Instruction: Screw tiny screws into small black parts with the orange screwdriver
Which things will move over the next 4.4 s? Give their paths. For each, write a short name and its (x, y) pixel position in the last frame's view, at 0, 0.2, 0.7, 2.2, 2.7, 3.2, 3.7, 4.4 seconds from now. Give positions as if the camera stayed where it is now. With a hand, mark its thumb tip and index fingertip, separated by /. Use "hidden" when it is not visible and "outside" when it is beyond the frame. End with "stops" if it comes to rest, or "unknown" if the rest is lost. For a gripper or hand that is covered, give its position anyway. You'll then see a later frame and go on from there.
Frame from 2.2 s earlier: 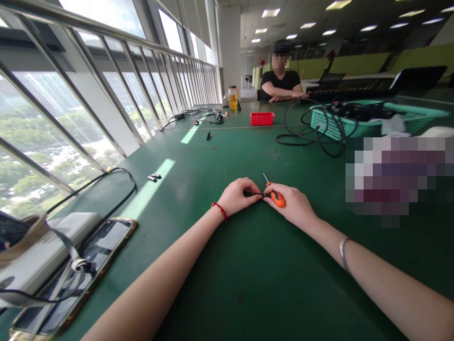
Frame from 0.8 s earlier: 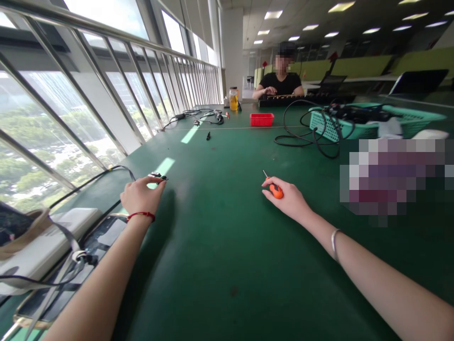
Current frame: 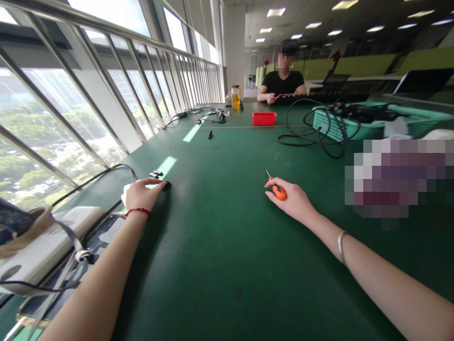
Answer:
orange and black screwdriver: (277, 189) (277, 189) (276, 188) (277, 167) (276, 167) stops
small black plastic part: (167, 185) (167, 184) (185, 184) (252, 190) stops
left hand: (166, 183)/(159, 184) (166, 185)/(160, 185) (188, 188)/(186, 187) (253, 193)/(254, 190) stops
right hand: (268, 194)/(268, 191) (268, 194)/(267, 191) (268, 193)/(267, 190) (273, 153)/(282, 161) (273, 152)/(282, 161) (273, 153)/(278, 153) (271, 151)/(278, 154) (268, 160)/(272, 150)

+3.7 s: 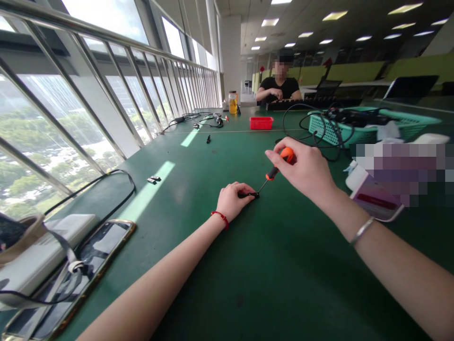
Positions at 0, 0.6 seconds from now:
right hand: (270, 155)/(277, 159) (267, 164)/(271, 154)

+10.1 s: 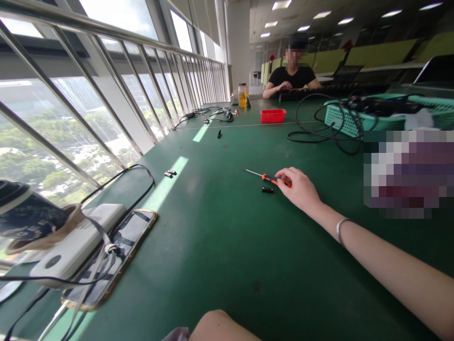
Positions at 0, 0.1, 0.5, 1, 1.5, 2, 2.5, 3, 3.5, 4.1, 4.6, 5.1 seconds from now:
orange and black screwdriver: (270, 179) (270, 180) (270, 180) (306, 143) (292, 154) (286, 156) (289, 154) (288, 155) (285, 158) (283, 158) (283, 157) (285, 162)
right hand: (279, 181)/(277, 180) (278, 182)/(278, 181) (277, 186)/(277, 185) (306, 135)/(314, 140) (290, 139)/(298, 144) (283, 143)/(291, 147) (286, 140)/(294, 145) (285, 142)/(292, 146) (281, 144)/(288, 147) (276, 148)/(282, 144) (275, 149)/(284, 145) (273, 149)/(281, 152)

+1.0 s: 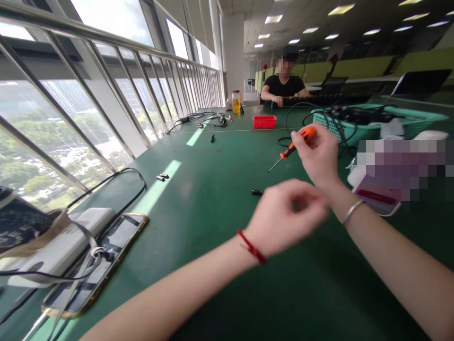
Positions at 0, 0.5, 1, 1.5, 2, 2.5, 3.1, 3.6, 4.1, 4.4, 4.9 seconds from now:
orange and black screwdriver: (291, 149) (278, 158) (273, 160) (275, 159) (275, 159) (272, 162) (271, 162) (271, 161) (273, 166) (268, 163) (269, 161)
left hand: (324, 206)/(326, 209) (256, 195)/(255, 191) (255, 191)/(255, 186) stops
right hand: (290, 141)/(297, 146) (276, 144)/(284, 149) (270, 148)/(277, 152) (273, 145)/(280, 150) (272, 147)/(278, 151) (268, 149)/(275, 152) (264, 153)/(270, 149) (263, 154)/(272, 150) (261, 153)/(269, 157) (264, 161)/(266, 157) (263, 158)/(267, 153)

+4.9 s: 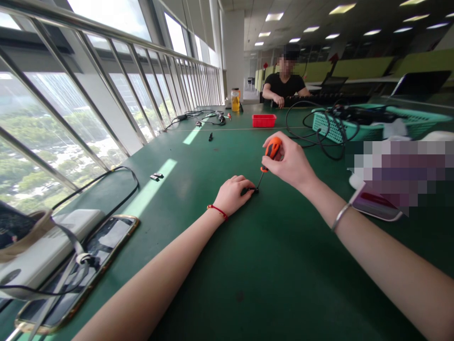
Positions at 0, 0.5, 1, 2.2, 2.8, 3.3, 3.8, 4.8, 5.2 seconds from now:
orange and black screwdriver: (267, 162) (267, 162) (266, 164) (292, 156) (264, 186) stops
right hand: (262, 159)/(266, 153) (259, 160)/(267, 155) (254, 161)/(266, 158) (275, 163)/(275, 164) (261, 193)/(259, 190) (261, 193)/(258, 189) (261, 193)/(258, 189) (260, 192)/(259, 190) (261, 192)/(261, 192)

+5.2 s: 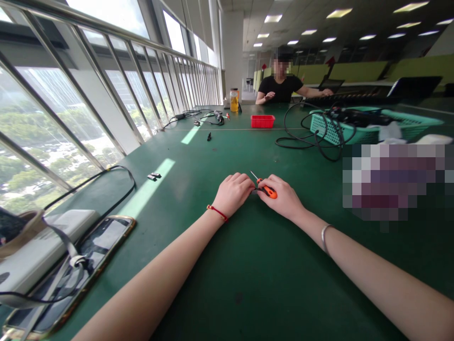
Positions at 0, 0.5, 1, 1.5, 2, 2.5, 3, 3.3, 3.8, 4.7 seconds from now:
orange and black screwdriver: (265, 187) (267, 185) (263, 179) (264, 179) (262, 180) (261, 184) (281, 186) (276, 197) (276, 196) (275, 201)
tiny dark screw: hidden hidden hidden (251, 152) (247, 156) (247, 156) (265, 157) (256, 175) (253, 182) hidden
left hand: (254, 188)/(251, 190) (252, 185)/(251, 187) (255, 187)/(255, 187) (254, 189)/(255, 187) (255, 190)/(255, 191) (257, 191)/(258, 192) (255, 202)/(259, 206) (257, 203)/(262, 208) (244, 195)/(247, 195) (254, 192)/(255, 194)
right hand: (260, 193)/(260, 193) (260, 191)/(260, 187) (261, 187)/(259, 187) (261, 189)/(259, 188) (261, 190)/(259, 192) (260, 193)/(258, 193) (280, 197)/(279, 184) (265, 204)/(262, 203) (267, 200)/(267, 200) (265, 202)/(263, 203)

